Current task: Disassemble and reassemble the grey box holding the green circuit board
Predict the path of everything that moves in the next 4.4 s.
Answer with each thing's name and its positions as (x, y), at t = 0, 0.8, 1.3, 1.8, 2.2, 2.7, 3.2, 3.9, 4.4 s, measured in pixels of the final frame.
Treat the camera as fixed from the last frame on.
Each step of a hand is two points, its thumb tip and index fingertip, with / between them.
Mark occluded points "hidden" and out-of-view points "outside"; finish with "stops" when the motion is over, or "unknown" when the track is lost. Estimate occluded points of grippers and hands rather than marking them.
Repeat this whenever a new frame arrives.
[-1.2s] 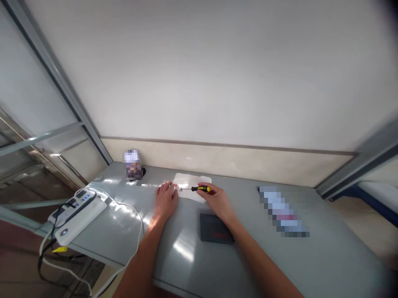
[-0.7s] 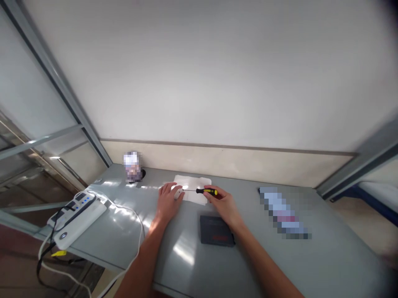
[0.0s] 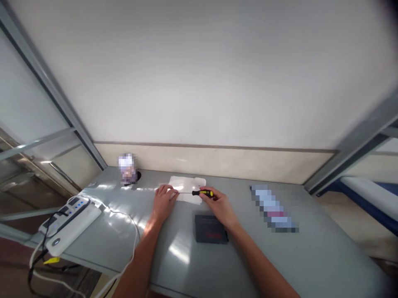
black and yellow screwdriver: (200, 193) (222, 192) (221, 193) (222, 193) (221, 194) (220, 195) (222, 195) stops
left hand: (176, 193)/(178, 193) (194, 184)/(195, 187) (195, 190)/(197, 187) (193, 189)/(195, 190) (194, 189)/(195, 190) (195, 191)/(195, 188) (194, 189)/(195, 189) (195, 190)/(196, 190) (196, 191)/(198, 193)
right hand: (200, 193)/(199, 190) (228, 191)/(223, 189) (226, 192)/(222, 191) (227, 193)/(224, 191) (225, 194)/(223, 192) (225, 195)/(222, 193) (227, 195)/(224, 193) (228, 194)/(226, 192) (230, 192)/(227, 192)

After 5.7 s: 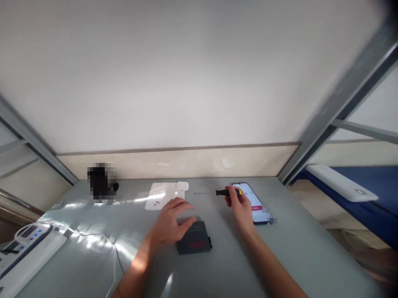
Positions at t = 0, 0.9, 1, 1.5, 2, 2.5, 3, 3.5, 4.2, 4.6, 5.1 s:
black and yellow screwdriver: (223, 192) (242, 197) (241, 200) (236, 199) (231, 195) (218, 184) (212, 190) (215, 192) (216, 196) (179, 193) (167, 212)
dark grey vented box: (194, 238) (196, 214) (196, 214) (196, 213) (198, 214) (197, 216) (197, 215) (198, 215) (198, 216) (197, 213) (204, 213)
tiny black screw: (195, 194) (212, 209) (211, 214) (210, 209) (211, 207) hidden hidden hidden hidden hidden hidden
left hand: (193, 220)/(196, 209) (197, 212)/(200, 207) (200, 217)/(200, 207) (199, 214)/(201, 206) (199, 214)/(204, 206) (198, 211)/(204, 206) (198, 210)/(204, 207) (198, 210)/(205, 207) (197, 210)/(204, 208) (197, 208)/(202, 207) (195, 206)/(191, 196)
right hand: (229, 184)/(225, 189) (251, 183)/(248, 190) (250, 184)/(247, 191) (245, 187)/(242, 192) (233, 183)/(234, 187) (227, 173)/(215, 177) (209, 182)/(209, 184) (211, 183)/(212, 185) (211, 183)/(217, 187) (190, 195)/(187, 191) (167, 212)/(163, 210)

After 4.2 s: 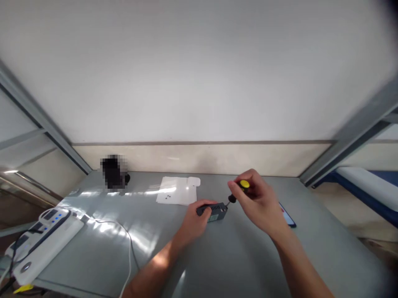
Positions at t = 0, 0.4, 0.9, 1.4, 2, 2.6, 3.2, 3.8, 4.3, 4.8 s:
black and yellow screwdriver: (236, 195) (195, 188) (180, 207) (187, 197) (237, 187) (239, 188) (240, 189) (238, 189) (226, 185) (220, 192)
tiny black screw: hidden hidden hidden (168, 192) (206, 195) (208, 198) hidden hidden hidden hidden
left hand: (211, 206)/(218, 205) (210, 205)/(215, 203) (207, 202)/(204, 192) (210, 202)/(215, 203) (207, 199)/(206, 200) (207, 198)/(208, 204) (209, 200)/(209, 205) (206, 201)/(210, 205) (202, 203)/(205, 206) (203, 203)/(209, 197)
right hand: (231, 180)/(236, 185) (207, 192)/(203, 187) (181, 207)/(177, 204) (191, 199)/(189, 195) (250, 177)/(243, 182) (250, 177)/(244, 182) (252, 178)/(247, 183) (249, 177)/(247, 175) (226, 186)/(237, 170) (219, 192)/(228, 176)

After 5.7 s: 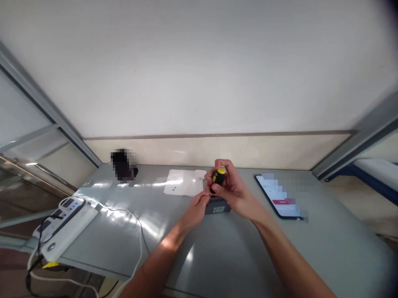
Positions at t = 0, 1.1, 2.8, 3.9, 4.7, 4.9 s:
black and yellow screwdriver: (218, 180) (213, 181) (211, 187) (220, 177) (211, 182) (216, 182)
left hand: (208, 193)/(215, 194) (209, 193)/(216, 194) (209, 192)/(215, 187) (211, 191)/(217, 191) (210, 192)/(215, 185) (210, 192)/(216, 188)
right hand: (211, 184)/(217, 172) (218, 174)/(205, 175) (202, 188)/(204, 190) (219, 173)/(212, 176) (206, 176)/(206, 181) (204, 172)/(210, 179)

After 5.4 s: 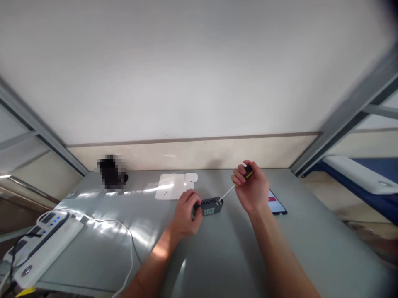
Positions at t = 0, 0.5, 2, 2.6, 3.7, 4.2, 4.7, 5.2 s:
black and yellow screwdriver: (241, 178) (230, 184) (225, 196) (222, 194) (248, 177) (246, 178) (245, 176) (228, 180)
left hand: (199, 209)/(201, 209) (191, 207)/(195, 208) (190, 203)/(195, 206) (199, 196)/(201, 201) (202, 200)/(204, 203) (164, 194)/(166, 193) (165, 193)/(166, 194) (181, 191)/(182, 193)
right hand: (248, 162)/(246, 165) (221, 183)/(224, 187) (215, 202)/(218, 203) (212, 197)/(211, 195) (256, 162)/(255, 167) (263, 164)/(256, 169) (257, 163)/(252, 168) (241, 163)/(234, 168)

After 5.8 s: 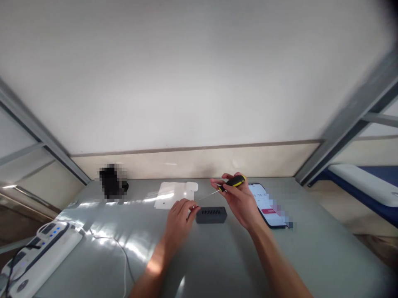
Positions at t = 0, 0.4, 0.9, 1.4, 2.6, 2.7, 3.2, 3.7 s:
black and yellow screwdriver: (226, 185) (223, 186) (222, 187) (239, 183) (225, 182) (223, 183) (233, 184) (230, 181)
tiny black screw: (198, 204) (197, 204) (195, 203) (212, 202) hidden hidden hidden hidden
left hand: (196, 206)/(197, 207) (192, 204)/(196, 205) (191, 204)/(196, 204) (205, 213)/(199, 196) (205, 208)/(206, 203) (205, 208)/(206, 205) (204, 209)/(206, 209) (204, 208)/(205, 209)
right hand: (223, 184)/(234, 176) (219, 186)/(231, 177) (217, 187)/(230, 178) (232, 185)/(246, 175) (223, 176)/(220, 170) (225, 174)/(217, 172) (235, 173)/(225, 174) (227, 168)/(220, 177)

